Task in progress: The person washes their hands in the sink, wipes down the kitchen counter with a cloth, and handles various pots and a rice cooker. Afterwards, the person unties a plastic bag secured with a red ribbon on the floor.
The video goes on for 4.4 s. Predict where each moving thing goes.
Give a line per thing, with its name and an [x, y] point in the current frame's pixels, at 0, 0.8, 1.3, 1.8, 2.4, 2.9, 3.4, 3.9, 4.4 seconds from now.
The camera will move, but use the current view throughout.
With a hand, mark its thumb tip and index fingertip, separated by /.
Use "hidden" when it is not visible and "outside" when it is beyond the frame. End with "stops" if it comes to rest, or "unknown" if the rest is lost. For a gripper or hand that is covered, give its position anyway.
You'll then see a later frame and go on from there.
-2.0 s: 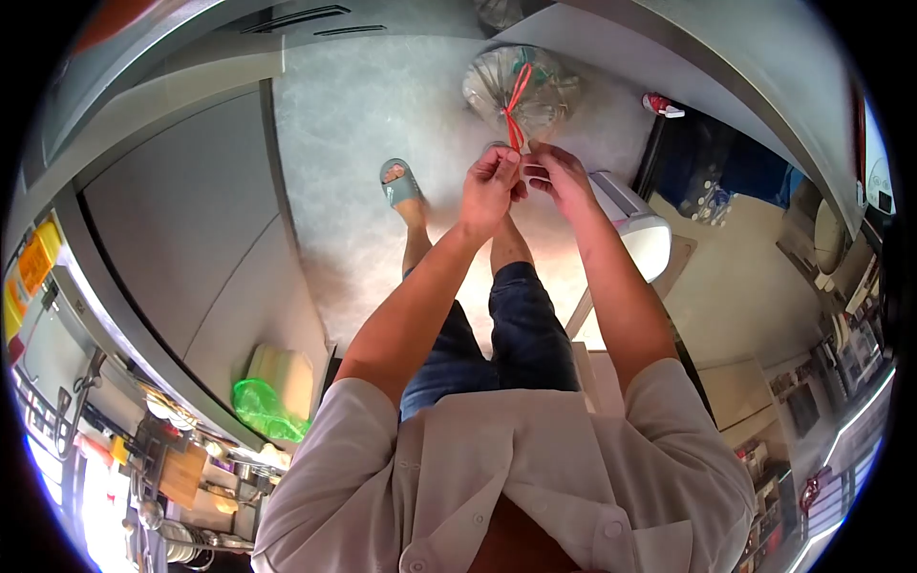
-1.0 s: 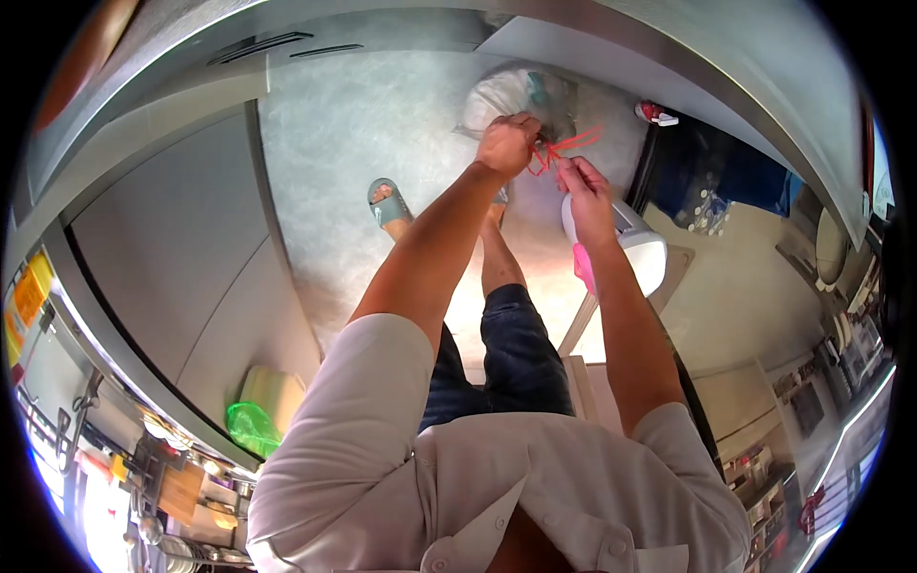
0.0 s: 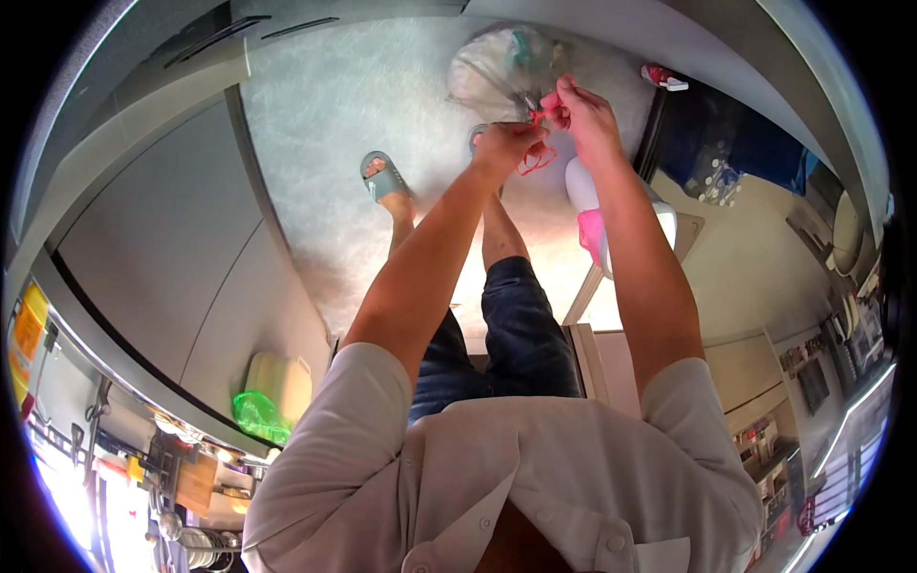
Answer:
clear plastic bag with red ribbon: [507, 72] [513, 78] [509, 78] [507, 82] [505, 83] [505, 85] [506, 86] [483, 100] [477, 104]
left hand: [542, 135]/[545, 142] [535, 102]/[537, 110] [532, 104]/[536, 114] [537, 109]/[542, 118] [540, 113]/[540, 121] [549, 118]/[550, 126] [534, 123]/[535, 134] [509, 126]/[514, 134] [512, 136]/[518, 141]
right hand: [557, 84]/[545, 96] [579, 147]/[565, 149] [558, 138]/[569, 140] [556, 144]/[565, 142] [603, 132]/[603, 126] [556, 128]/[565, 134] [541, 132]/[549, 141] [528, 133]/[534, 143] [529, 133]/[532, 136]

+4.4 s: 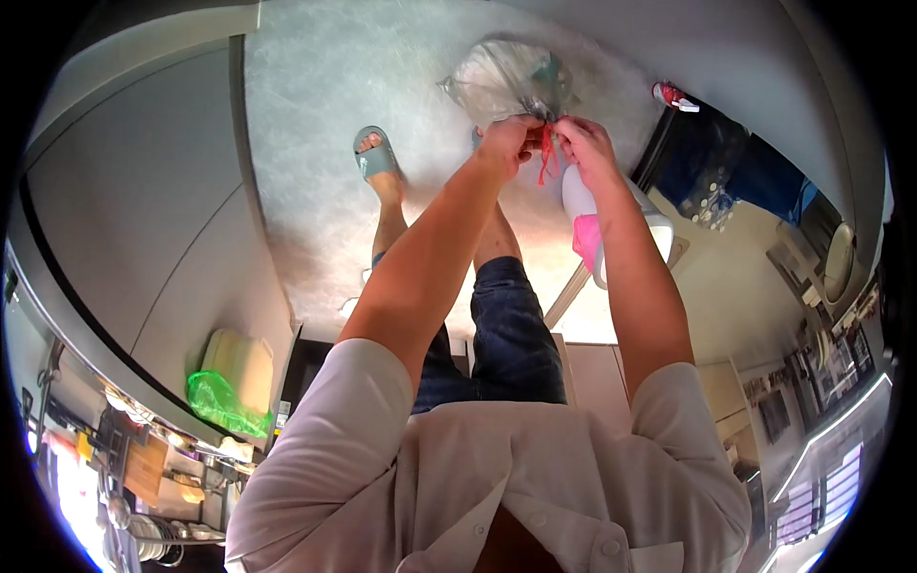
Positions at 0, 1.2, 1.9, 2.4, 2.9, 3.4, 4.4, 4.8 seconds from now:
clear plastic bag with red ribbon: [507, 82] [500, 102] [510, 104] [510, 98] [508, 95] [507, 94] [505, 93] [498, 90]
left hand: [537, 121]/[542, 128] [527, 129]/[525, 120] [529, 125]/[529, 125] [533, 124]/[531, 116] [537, 122]/[532, 113] [533, 117]/[533, 108] [528, 126]/[525, 115] [533, 119]/[531, 103]
right hand: [557, 120]/[559, 124] [537, 106]/[536, 114] [547, 128]/[554, 125] [554, 125]/[558, 120] [546, 120]/[547, 111] [549, 104]/[551, 104] [533, 130]/[538, 106] [541, 128]/[540, 109]

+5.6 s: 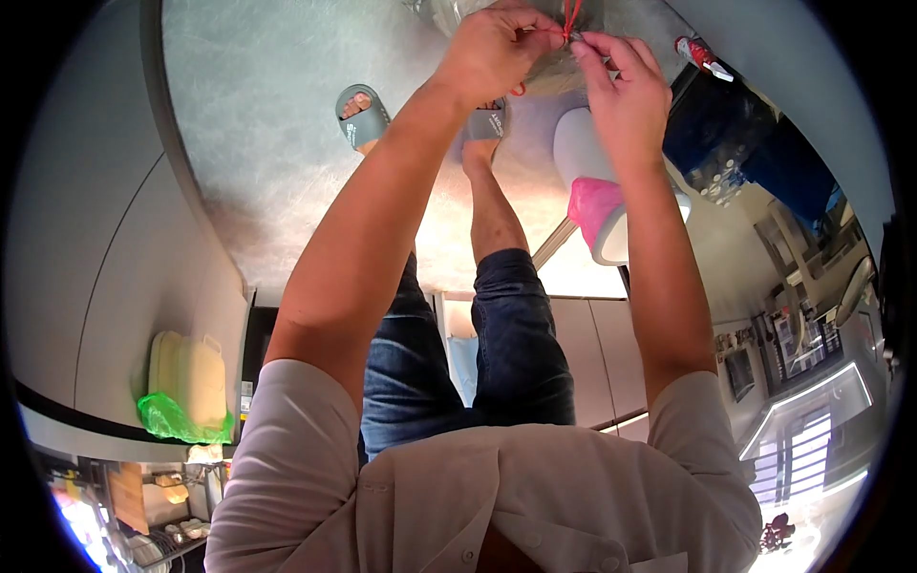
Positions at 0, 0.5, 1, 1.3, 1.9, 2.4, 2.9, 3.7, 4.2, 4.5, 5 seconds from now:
left hand: [555, 38]/[557, 39] [548, 30]/[554, 33] [545, 35]/[553, 35] [549, 33]/[552, 39] [524, 33]/[506, 6] [541, 49]/[537, 41] [544, 57]/[543, 49] [539, 49]/[541, 48] [529, 47]/[540, 53] [540, 63]/[542, 56] [530, 48]/[520, 35]
right hand: [581, 50]/[594, 39] [584, 41]/[585, 36] [561, 42]/[568, 27] [569, 48]/[572, 35] [575, 44]/[577, 39] [569, 53]/[566, 43] [574, 58]/[571, 49] [560, 54]/[561, 39] [557, 58]/[558, 50] [564, 59]/[560, 52] [556, 56]/[562, 47]

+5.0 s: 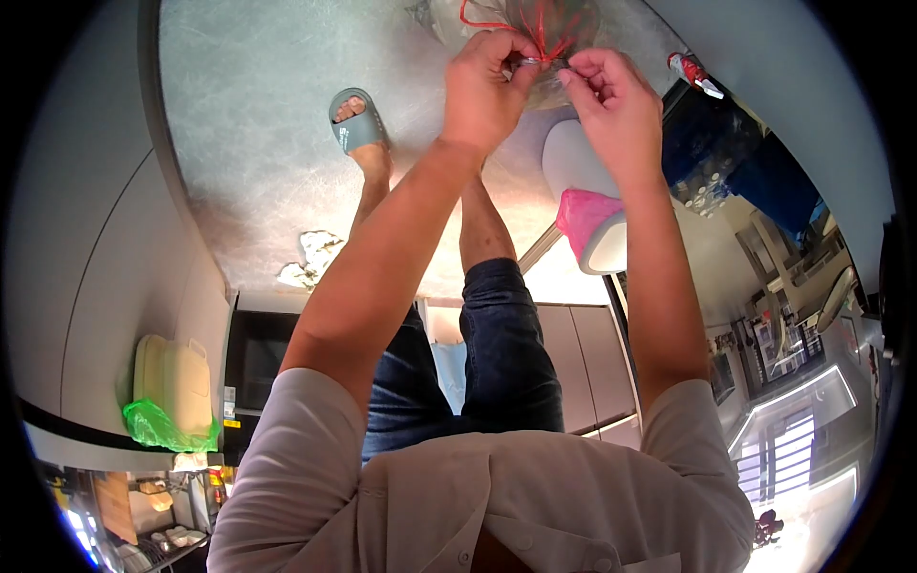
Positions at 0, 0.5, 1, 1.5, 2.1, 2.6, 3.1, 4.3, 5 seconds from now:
left hand: [539, 65]/[531, 52] [539, 66]/[542, 59] [543, 67]/[542, 60] [558, 75]/[551, 63] [566, 68]/[562, 60] [561, 75]/[554, 67] [556, 71]/[549, 60] [546, 61]/[541, 56] [525, 74]/[528, 76]
right hand: [566, 76]/[572, 66] [573, 79]/[579, 66] [568, 50]/[573, 48] [635, 53]/[614, 53] [614, 111]/[624, 78] [633, 50]/[628, 51] [667, 71]/[657, 65] [615, 269]/[645, 281] [557, 80]/[567, 73]

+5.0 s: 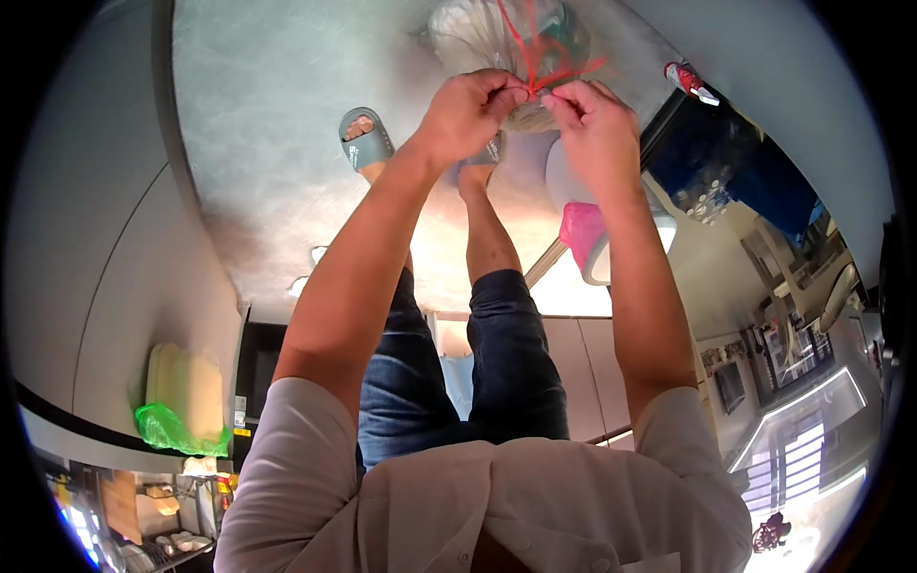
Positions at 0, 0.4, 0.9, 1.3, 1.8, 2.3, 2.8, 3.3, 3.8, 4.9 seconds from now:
clear plastic bag with red ribbon: [512, 47] [506, 34] [581, 26] [600, 30] [630, 46] [641, 43] [635, 43] [635, 39] [636, 37] [641, 50]
left hand: [519, 95]/[522, 97] [576, 112]/[586, 94] [472, 188]/[474, 172] [264, 337]/[258, 340] [337, 274]/[325, 259] [643, 78]/[615, 52] [628, 74]/[613, 63] [626, 56]/[608, 53] [609, 48]/[596, 50] [608, 67]/[585, 44]
right hand: [549, 101]/[558, 94] [611, 104]/[613, 97] [684, 70]/[684, 79] [660, 130]/[691, 108] [630, 172]/[627, 163] [655, 93]/[665, 84] [641, 81]/[651, 86] [639, 75]/[648, 83] [647, 63]/[644, 62] [637, 82]/[641, 94]

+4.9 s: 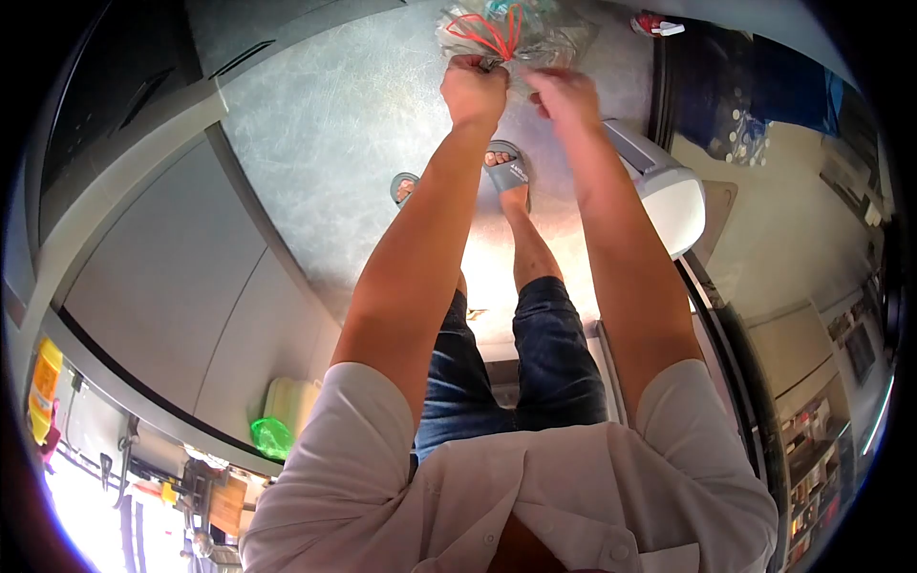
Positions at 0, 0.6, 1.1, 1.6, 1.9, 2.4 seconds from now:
clear plastic bag with red ribbon: [516, 39] [513, 38] [514, 42] [514, 41] [530, 55] [495, 79]
left hand: [500, 70]/[477, 64] [496, 69]/[484, 63] [497, 59]/[500, 53] [482, 40]/[481, 39] [508, 64]/[494, 60] [441, 61]/[435, 63]
right hand: [522, 68]/[540, 73] [517, 76]/[518, 79] [514, 86]/[518, 92] [538, 61]/[557, 60] [577, 65]/[583, 53] [556, 57]/[553, 57]

